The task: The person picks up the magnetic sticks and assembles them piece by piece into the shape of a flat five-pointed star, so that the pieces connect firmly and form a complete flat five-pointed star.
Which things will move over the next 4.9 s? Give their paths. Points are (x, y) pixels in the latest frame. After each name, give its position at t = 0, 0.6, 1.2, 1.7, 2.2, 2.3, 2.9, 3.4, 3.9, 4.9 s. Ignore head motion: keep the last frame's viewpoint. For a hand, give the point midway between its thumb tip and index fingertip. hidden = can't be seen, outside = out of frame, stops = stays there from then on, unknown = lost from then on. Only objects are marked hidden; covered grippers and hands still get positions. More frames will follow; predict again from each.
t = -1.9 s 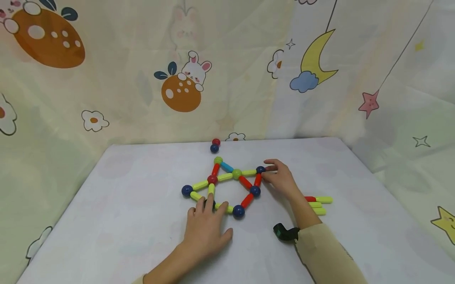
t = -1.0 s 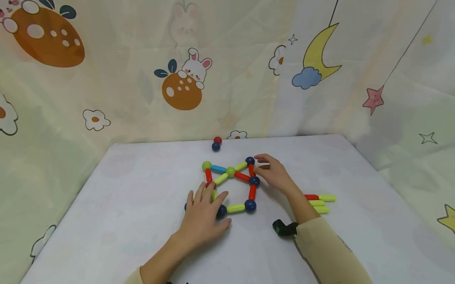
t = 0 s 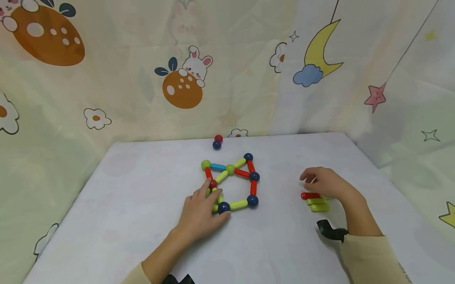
yellow-green magnetic stick: (326, 194) (323, 192) (322, 190) (322, 188) (324, 184) (325, 184) (307, 173) (281, 175) (268, 179) (265, 181)
right hand: (306, 186) (324, 196) (322, 194) (321, 192) (321, 190) (320, 188) (306, 174) (280, 175) (266, 179) (280, 177)

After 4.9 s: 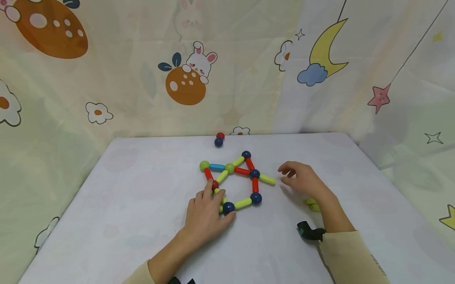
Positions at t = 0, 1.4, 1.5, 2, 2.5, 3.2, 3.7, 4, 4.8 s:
red magnetic stick: hidden (301, 183) (299, 182) (292, 180) (285, 179) (273, 190) (270, 193) stops
right hand: (282, 176) (303, 187) (301, 186) (294, 183) (286, 181) (274, 192) (271, 196) (269, 197) (273, 194)

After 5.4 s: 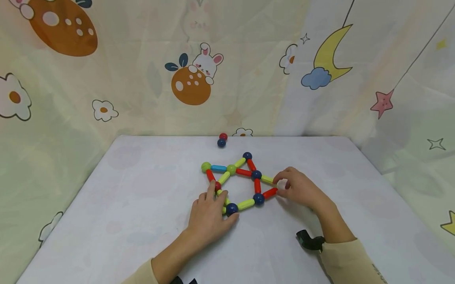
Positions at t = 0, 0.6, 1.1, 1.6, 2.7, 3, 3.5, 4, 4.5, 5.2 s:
dark blue magnetic ball: (222, 143) (222, 143) (222, 143) (222, 143) (222, 143) (221, 143) (221, 143) (222, 145) (223, 138) (231, 143)
right hand: (277, 190) (275, 189) (275, 167) (260, 152) (228, 141) (223, 142) (219, 145) (221, 146) (222, 138) (229, 143)

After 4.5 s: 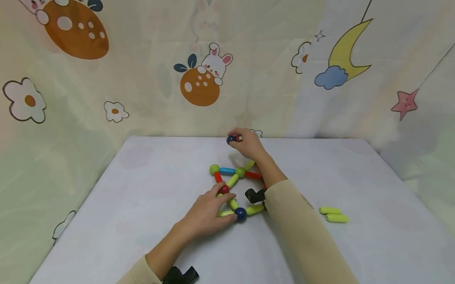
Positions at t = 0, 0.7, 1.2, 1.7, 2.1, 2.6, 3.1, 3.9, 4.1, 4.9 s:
yellow-green magnetic stick: (279, 185) (279, 185) (279, 185) (279, 185) (279, 185) (279, 185) (279, 185) (279, 185) (279, 185) (273, 174)
red magnetic stick: (281, 199) (281, 199) (281, 199) (281, 199) (281, 199) (281, 199) (281, 199) (281, 199) (281, 199) (280, 185)
dark blue magnetic ball: (231, 140) (240, 146) (251, 155) (261, 163) (269, 167) (287, 171) (295, 184) (293, 193) (293, 192) (286, 175)
right hand: (230, 140) (238, 145) (251, 153) (261, 162) (270, 166) (288, 170) (295, 182) (293, 193) (293, 193) (288, 175)

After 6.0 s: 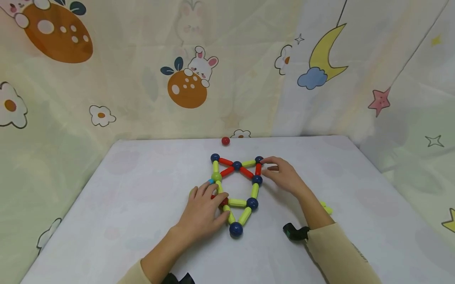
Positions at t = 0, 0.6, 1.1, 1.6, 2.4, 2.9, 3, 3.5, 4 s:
yellow-green magnetic stick: (323, 204) (323, 204) (315, 205) (307, 196) (276, 182) (270, 178) (270, 179) stops
right hand: (264, 167) (287, 181) (313, 200) (308, 197) (277, 183) (271, 179) (270, 179) (274, 180) (276, 184)

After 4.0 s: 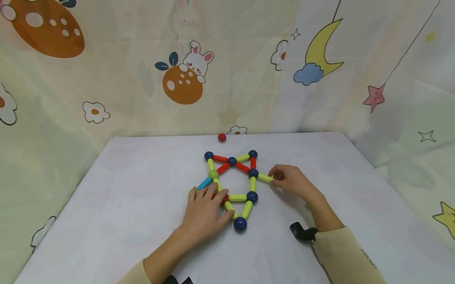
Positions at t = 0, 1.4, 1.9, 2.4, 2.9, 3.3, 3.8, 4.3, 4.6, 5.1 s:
yellow-green magnetic stick: (318, 205) (318, 205) (316, 206) (303, 196) (280, 189) (270, 190) (266, 193) stops
right hand: (272, 180) (280, 185) (307, 201) (302, 201) (275, 192) (266, 194) (262, 198) (263, 197) (262, 194) (250, 167)

